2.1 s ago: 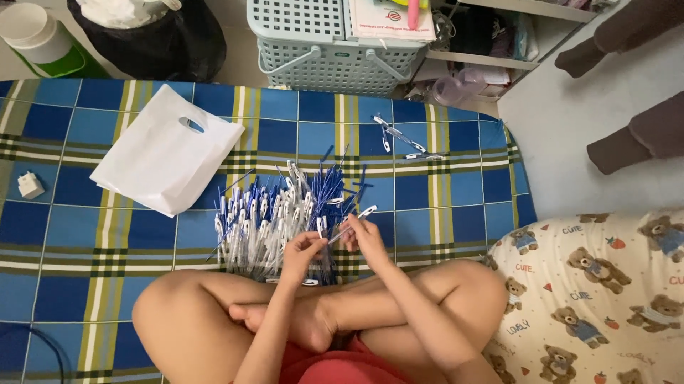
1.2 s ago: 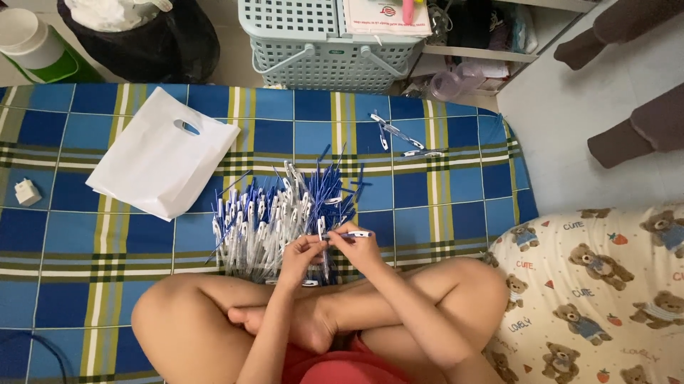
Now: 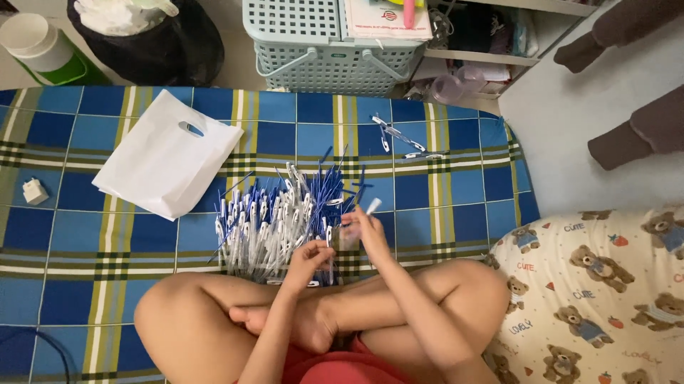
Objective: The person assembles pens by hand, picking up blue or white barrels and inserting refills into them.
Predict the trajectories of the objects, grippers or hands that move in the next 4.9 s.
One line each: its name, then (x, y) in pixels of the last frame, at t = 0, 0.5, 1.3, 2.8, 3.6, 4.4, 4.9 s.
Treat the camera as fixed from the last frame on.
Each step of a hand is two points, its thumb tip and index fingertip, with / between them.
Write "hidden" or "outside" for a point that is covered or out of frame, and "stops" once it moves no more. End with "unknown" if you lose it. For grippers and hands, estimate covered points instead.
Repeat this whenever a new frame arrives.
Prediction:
blue pen with white clip: (364, 215) (356, 230) (350, 237) (373, 189) (413, 173) (395, 167) (395, 192)
clear pen with white clip: (328, 241) (322, 239) (321, 239) (339, 224) (332, 206) hidden hidden
clear pen with white clip: (425, 155) (425, 155) (425, 155) (425, 155) (424, 155) (371, 200) (371, 200)
left hand: (335, 249)/(334, 245) (331, 244)/(329, 238) (329, 246)/(325, 241) (341, 229)/(339, 223) (337, 225)/(334, 217) (318, 252)/(323, 237) (331, 255)/(336, 241)
right hand: (357, 207)/(342, 216) (329, 233)/(334, 231) (328, 236)/(330, 238) (366, 191)/(362, 189) (422, 175)/(419, 162) (394, 170)/(394, 161) (401, 196)/(397, 191)

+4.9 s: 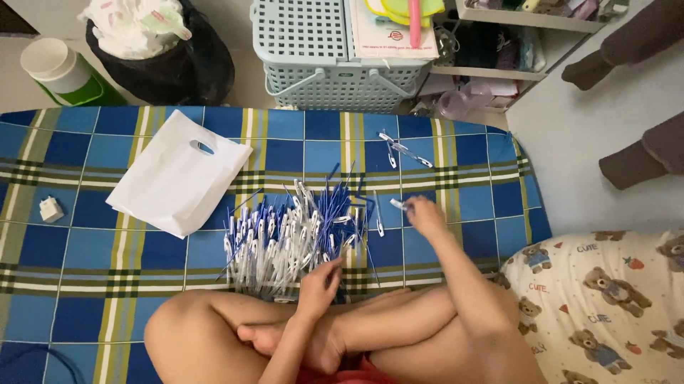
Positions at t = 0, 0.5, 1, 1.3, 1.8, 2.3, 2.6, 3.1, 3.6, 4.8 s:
blue pen with white clip: (403, 207) (347, 237) (346, 244) (370, 235) (361, 256) (359, 257) (357, 261) (358, 239) (359, 224) (371, 204)
clear pen with white clip: (344, 250) (337, 257) (334, 262) (330, 257) (329, 256) (329, 256) (329, 256) (341, 269) (339, 275) (346, 243)
left hand: (338, 272)/(343, 257) (334, 264)/(336, 250) (337, 264)/(341, 257) (336, 262)/(335, 251) (336, 262)/(333, 250) (335, 262)/(333, 252) (336, 261)/(334, 252) (343, 272)/(342, 261) (340, 269)/(347, 262) (353, 249)/(349, 241)
right hand: (409, 211)/(405, 206) (339, 247)/(339, 242) (333, 253)/(334, 246) (361, 232)/(351, 243) (335, 253)/(342, 253) (335, 254)/(342, 254) (335, 255)/(341, 255) (341, 245)/(342, 246) (345, 231)/(337, 230) (358, 208)/(360, 208)

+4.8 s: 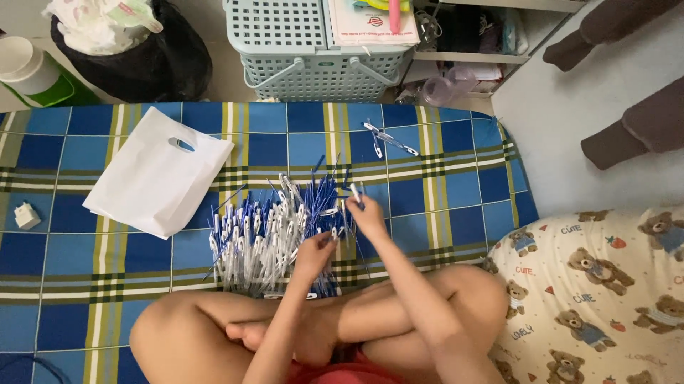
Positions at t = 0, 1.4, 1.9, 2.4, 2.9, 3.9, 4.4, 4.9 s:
blue pen with white clip: (357, 197) (412, 185) (350, 249) (362, 229) (350, 248) (344, 218) stops
clear pen with white clip: hidden (337, 246) (332, 278) (319, 249) (320, 250) (328, 260) (326, 267) (324, 266)
clear pen with white clip: (376, 143) (386, 179) (394, 172) stops
left hand: (340, 243)/(336, 235) (338, 257)/(339, 246) (336, 265)/(347, 264) (323, 256)/(323, 245) (323, 256)/(322, 246) (330, 262)/(328, 249) (329, 261)/(334, 251) (325, 259)/(334, 249)
right hand: (344, 202)/(346, 202) (405, 191)/(405, 189) (351, 260)/(350, 260) (346, 230)/(346, 233) (324, 248)/(332, 248) (335, 230)/(335, 235) (331, 233)/(329, 236) (335, 225)/(330, 226)

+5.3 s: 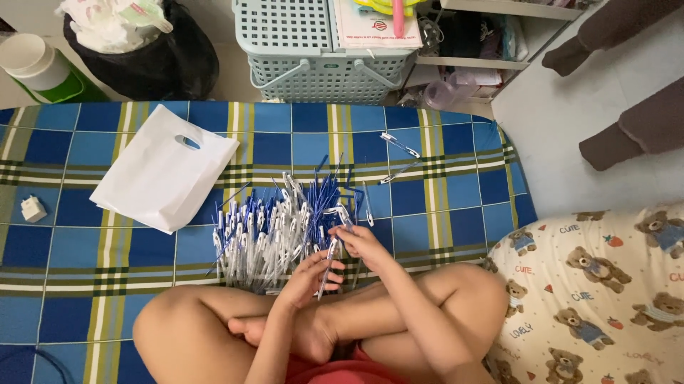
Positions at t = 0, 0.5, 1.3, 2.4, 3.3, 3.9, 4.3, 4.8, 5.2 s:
blue pen with white clip: (346, 221) (383, 192) (388, 186) (336, 229) (349, 239) (342, 250) (352, 226) (343, 229) (353, 216)
clear pen with white clip: (327, 267) (337, 245) hidden hidden hidden hidden hidden hidden hidden
clear pen with white clip: (398, 173) (398, 173) (394, 176) (325, 245) (317, 243) (317, 244) (321, 247) (331, 265) (327, 263)
left hand: (330, 260)/(339, 251) (336, 249)/(339, 242) (311, 246)/(316, 241) (332, 253)/(325, 236) (324, 248)/(323, 233) (322, 250)/(324, 234) (324, 255)/(325, 240) (333, 260)/(340, 249) (329, 254)/(341, 248)
right hand: (336, 229)/(333, 231) (368, 190)/(368, 195) (394, 195)/(388, 176) (329, 237)/(335, 243) (328, 238)/(333, 239) (323, 244)/(328, 245) (346, 221)/(341, 225) (331, 232)/(329, 235) (341, 219)/(334, 220)

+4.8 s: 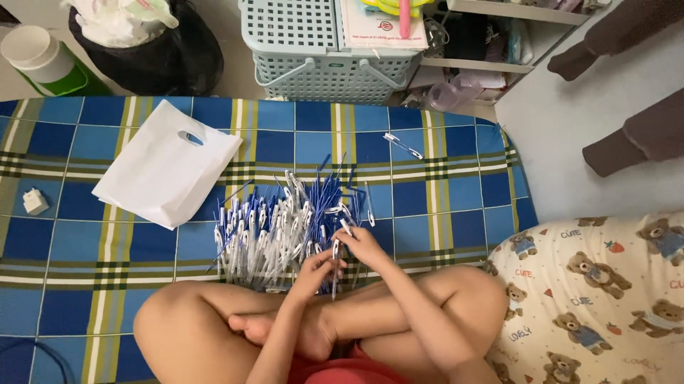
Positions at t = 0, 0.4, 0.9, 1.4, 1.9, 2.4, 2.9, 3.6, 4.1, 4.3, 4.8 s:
blue pen with white clip: (347, 229) (358, 217) (365, 215) (367, 197) (416, 172) (407, 168) (404, 169) (350, 235) (367, 228) (363, 236) (354, 244)
clear pen with white clip: (336, 266) (331, 263) (329, 265) (332, 236) hidden hidden hidden hidden hidden hidden hidden
clear pen with white clip: (408, 149) (408, 149) (408, 149) (408, 149) (408, 149) (405, 151) (397, 161) (338, 246) (326, 247) stops
left hand: (336, 260)/(344, 249) (333, 255)/(344, 248) (331, 256)/(344, 248) (337, 238)/(336, 232) (321, 254)/(319, 250) (276, 235)/(271, 221) (277, 240)/(277, 226) (331, 254)/(334, 237) (336, 259)/(333, 249) (333, 258)/(330, 249) (335, 258)/(328, 254)
right hand: (335, 232)/(333, 235) (345, 219)/(338, 220) (350, 212)/(341, 209) (354, 200)/(362, 205) (415, 173)/(423, 164) (410, 172)/(414, 165) (405, 175)/(411, 173) (343, 253)/(342, 244) (359, 219)/(348, 234) (337, 239)/(341, 236) (333, 245)/(337, 244)

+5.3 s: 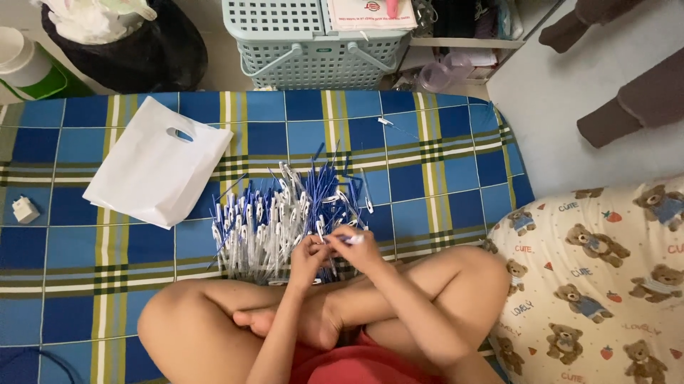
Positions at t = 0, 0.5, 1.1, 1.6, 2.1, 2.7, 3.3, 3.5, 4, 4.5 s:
blue pen with white clip: (351, 240) (351, 214) (362, 210) (349, 208) (349, 207) (355, 207) (362, 195) (347, 205) (368, 199) (371, 179)
clear pen with white clip: (322, 236) (335, 246) (335, 245) (332, 247) (331, 250) (330, 244) (323, 237) (331, 232) (329, 229) hidden
left hand: (331, 246)/(327, 244) (339, 256)/(337, 249) (338, 253)/(337, 247) (336, 249)/(341, 246) (335, 249)/(344, 247) (331, 248)/(335, 243) (328, 241)/(330, 236) (330, 238)/(330, 230) (324, 243)/(326, 235) (273, 232)/(275, 226)
right hand: (329, 238)/(332, 238) (335, 222)/(339, 228) (343, 215)/(351, 225) (340, 216)/(340, 224) (336, 221)/(336, 216) (335, 219)/(337, 209) (345, 198)/(352, 189) (334, 207)/(334, 221) (352, 196)/(349, 198) (359, 176)/(364, 188)

